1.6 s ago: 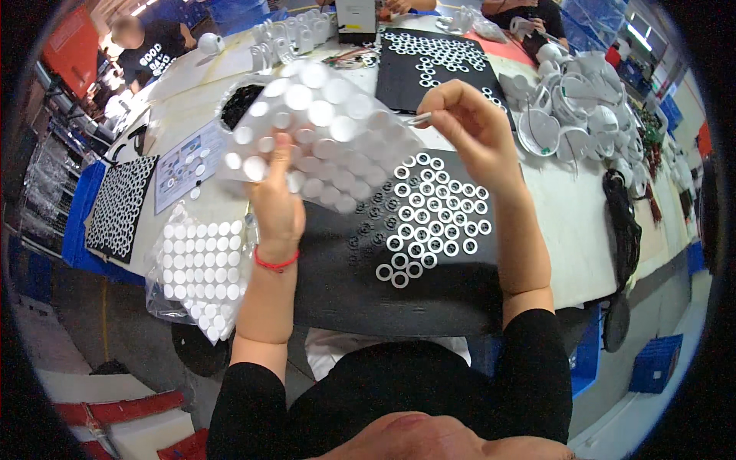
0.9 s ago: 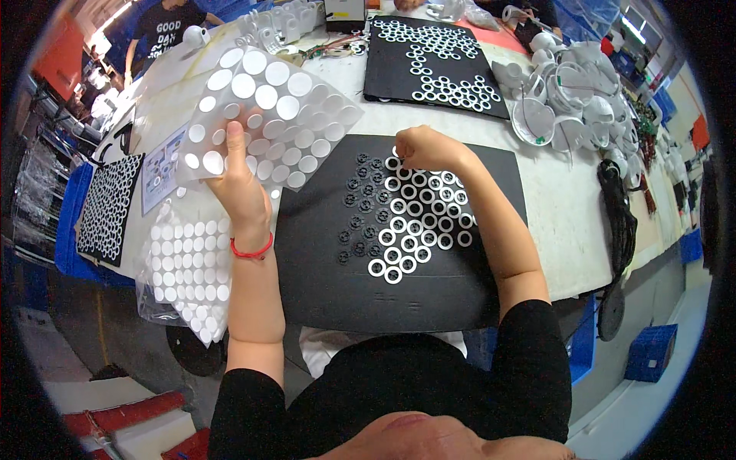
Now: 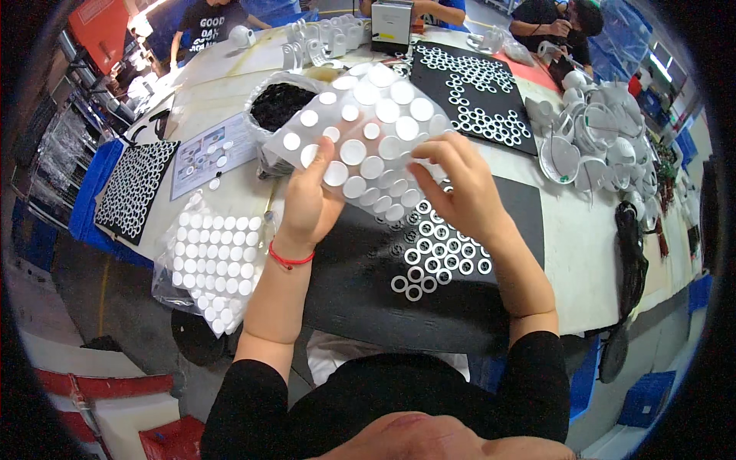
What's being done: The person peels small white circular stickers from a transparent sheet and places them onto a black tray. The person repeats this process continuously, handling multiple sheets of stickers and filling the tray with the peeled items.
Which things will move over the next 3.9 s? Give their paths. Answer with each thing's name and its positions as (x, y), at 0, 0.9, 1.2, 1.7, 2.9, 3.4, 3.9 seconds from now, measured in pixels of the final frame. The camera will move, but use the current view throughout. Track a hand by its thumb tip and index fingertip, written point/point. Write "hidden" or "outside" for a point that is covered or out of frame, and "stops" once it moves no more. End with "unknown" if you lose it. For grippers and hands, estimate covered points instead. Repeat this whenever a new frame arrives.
transparent sheet of white round stickers: (362, 140) (388, 169) (388, 151) (388, 157) (391, 163) (395, 166) (395, 170)
left hand: (324, 136)/(350, 118) (386, 187)/(392, 166) (398, 190)/(395, 156) (399, 192)/(406, 163) (396, 187)/(393, 147) (391, 190)/(392, 157) (380, 184)/(389, 152)
right hand: (413, 169)/(422, 157) (410, 192)/(401, 178) (413, 184)/(403, 167) (415, 186)/(406, 173) (401, 181)/(406, 169) (408, 209)/(406, 198) (407, 218)/(412, 209)

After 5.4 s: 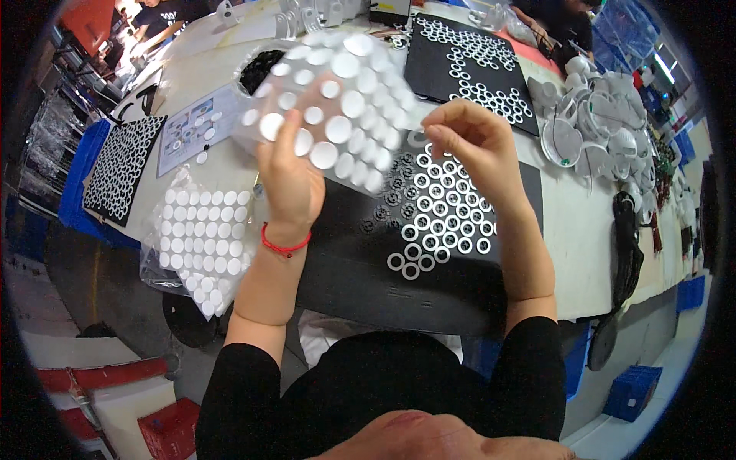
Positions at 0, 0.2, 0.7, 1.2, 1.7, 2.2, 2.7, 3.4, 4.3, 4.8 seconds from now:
transparent sheet of white round stickers: (330, 109) (282, 94) (308, 98) (312, 100) (313, 103) (345, 112) (276, 93) (268, 118) (300, 104) (304, 109)
white ring sticker: (417, 138) (421, 162) (411, 191) (409, 194) (407, 195) hidden hidden hidden (407, 195) (407, 195)
black strap bundle: (624, 247) (624, 247) (624, 247) (624, 247) (624, 247) (624, 247) (624, 247) (624, 247) (624, 217) (624, 216)
left hand: (292, 113)/(296, 86) (259, 112)/(256, 82) (273, 111)/(275, 88) (275, 110)/(279, 84) (278, 112)/(275, 88) (292, 116)/(292, 79) (225, 93)/(230, 78) (233, 88)/(237, 69) (247, 109)/(242, 96) (265, 110)/(263, 95)
right hand: (429, 130)/(427, 123) (419, 162)/(419, 157) (415, 182)/(412, 177) (412, 186)/(411, 178) (412, 183)/(414, 174) (406, 149)/(418, 134) (538, 128)/(555, 122) (569, 159)/(575, 134) (616, 236)/(631, 221) (612, 236)/(626, 219)

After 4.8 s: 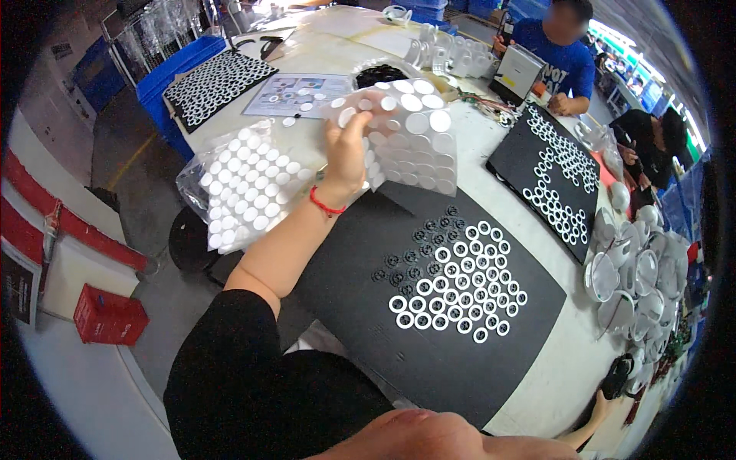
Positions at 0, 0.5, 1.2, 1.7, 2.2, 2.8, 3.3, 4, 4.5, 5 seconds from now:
transparent sheet of white round stickers: (400, 132) (404, 135) (400, 130) (404, 130) (438, 167) (442, 180) (429, 198) (430, 179) (439, 187) (438, 184)
black strap bundle: (616, 377) (595, 369) (579, 401) stops
left hand: (369, 114)/(374, 101) (381, 109)/(390, 96) (358, 93)/(371, 73) (358, 95)/(371, 83) (405, 116)/(425, 113) (424, 142)/(457, 140) (419, 141)/(457, 154) (408, 128)/(447, 139) (435, 211)/(463, 176) (440, 199)/(455, 152)
right hand: (595, 392)/(617, 381) (578, 393)/(606, 380) (577, 341)/(614, 333) (574, 306)/(578, 303) (563, 298)/(566, 293) (531, 217)/(530, 198) (441, 206)/(433, 191) (443, 217)/(439, 211) (449, 207)/(455, 199) (446, 207)/(452, 201)

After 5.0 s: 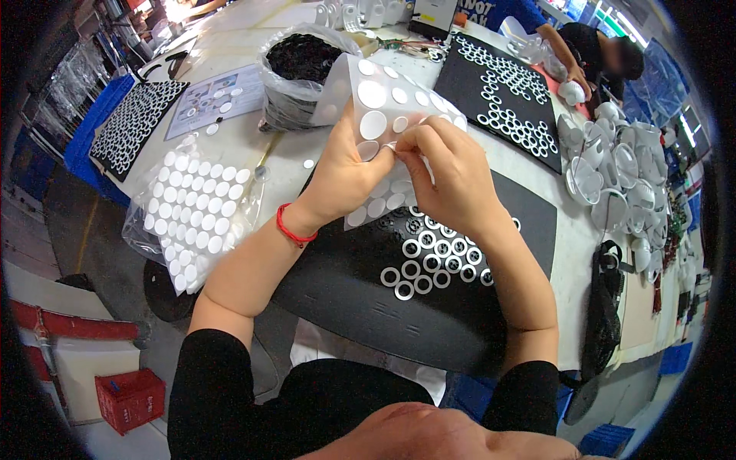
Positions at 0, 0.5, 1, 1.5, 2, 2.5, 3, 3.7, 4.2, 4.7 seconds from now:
transparent sheet of white round stickers: (389, 132) (390, 137) (396, 142) (357, 121) (336, 106) (338, 107) (336, 108) (336, 110) (366, 120) (386, 130)
white ring sticker: (392, 146) (385, 152) (395, 143) (415, 149) (416, 180) (421, 182) (420, 184) (419, 185) hidden hidden
left hand: (396, 148)/(397, 92) (379, 112)/(390, 92) (388, 140)/(390, 103) (338, 101)/(334, 73) (309, 91)/(302, 63) (318, 91)/(311, 63) (316, 92)/(307, 63) (322, 91)/(310, 62) (366, 109)/(367, 78) (387, 129)/(379, 82)
right hand: (406, 154)/(410, 145) (403, 167)/(404, 158) (408, 167)/(401, 149) (433, 149)/(434, 137) (423, 173)/(423, 158) (430, 177)/(430, 162) (419, 187)/(427, 175) (421, 177)/(427, 172) (422, 134)/(425, 120) (406, 156)/(400, 135)

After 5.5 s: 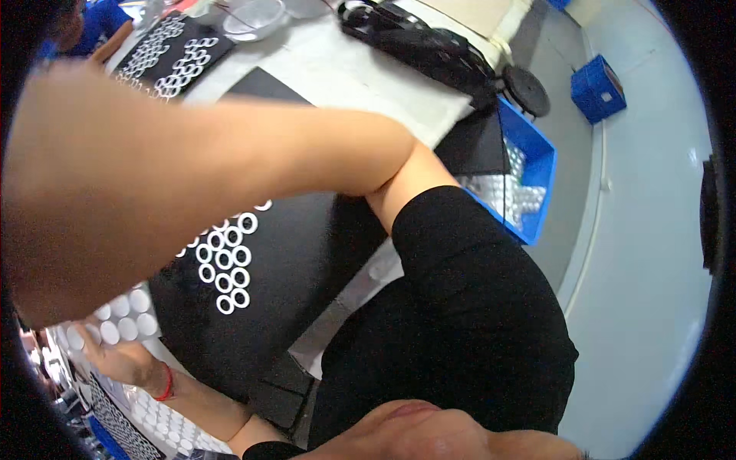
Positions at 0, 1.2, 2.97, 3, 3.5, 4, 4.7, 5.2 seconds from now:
transparent sheet of white round stickers: (113, 316) (87, 276) (95, 283) (95, 285) (90, 297) (103, 289) (97, 287) (96, 294)
left hand: (79, 323)/(76, 300) (78, 316)/(65, 293) (102, 282)/(86, 273) (102, 282)/(86, 272) (102, 282)/(75, 283) (108, 281)/(94, 275) (112, 273)/(74, 282) (101, 286)/(88, 278)
right hand: (50, 266)/(46, 217) outside (109, 270)/(98, 272) (109, 271)/(98, 273) (102, 264)/(90, 270) (118, 266)/(101, 268) (110, 261)/(106, 258) (115, 272)/(102, 273)

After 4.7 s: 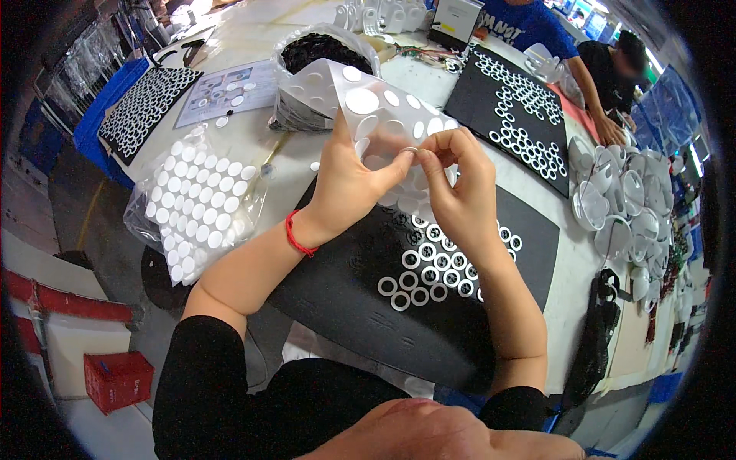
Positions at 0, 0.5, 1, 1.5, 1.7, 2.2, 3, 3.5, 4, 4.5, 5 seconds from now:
transparent sheet of white round stickers: (385, 132) (387, 135) (388, 139) (347, 104) (355, 107) (358, 110) (364, 113) (402, 134) (387, 142) stops
white ring sticker: (412, 153) (417, 150) (395, 167) (441, 169) (432, 175) (431, 178) (431, 180) hidden hidden hidden hidden
left hand: (406, 155)/(383, 94) (401, 146)/(405, 126) (400, 137)/(387, 105) (320, 83)/(305, 64) (333, 89)/(319, 67) (336, 90)/(322, 70) (343, 92)/(341, 73) (361, 102)/(378, 85) (399, 128)/(391, 107) (413, 157)/(405, 114) (404, 153)/(392, 113)
right hand: (424, 156)/(430, 152) (419, 167)/(424, 153) (401, 190)/(400, 170) (448, 161)/(452, 149) (438, 168)/(445, 157) (442, 173)/(444, 161) (447, 166)/(444, 161) (472, 125)/(483, 105) (435, 150)/(447, 122) (434, 159)/(433, 145) (431, 178)/(427, 145)

